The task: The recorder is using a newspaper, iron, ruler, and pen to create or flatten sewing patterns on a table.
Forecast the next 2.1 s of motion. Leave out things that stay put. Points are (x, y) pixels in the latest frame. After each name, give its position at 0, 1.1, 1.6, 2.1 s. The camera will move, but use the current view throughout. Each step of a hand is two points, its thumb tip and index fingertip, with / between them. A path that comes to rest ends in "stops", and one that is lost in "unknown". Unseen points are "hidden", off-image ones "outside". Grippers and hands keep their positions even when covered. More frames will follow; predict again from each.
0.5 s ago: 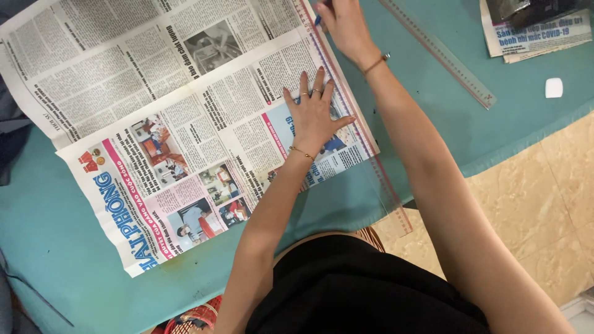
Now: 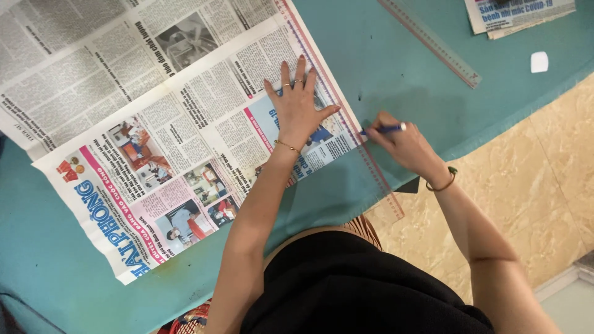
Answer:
blue pen: (384, 129) (341, 59) (385, 138) (390, 135)
right hand: (368, 131)/(376, 130) (326, 58)/(336, 56) (370, 135)/(376, 139) (376, 134)/(382, 140)

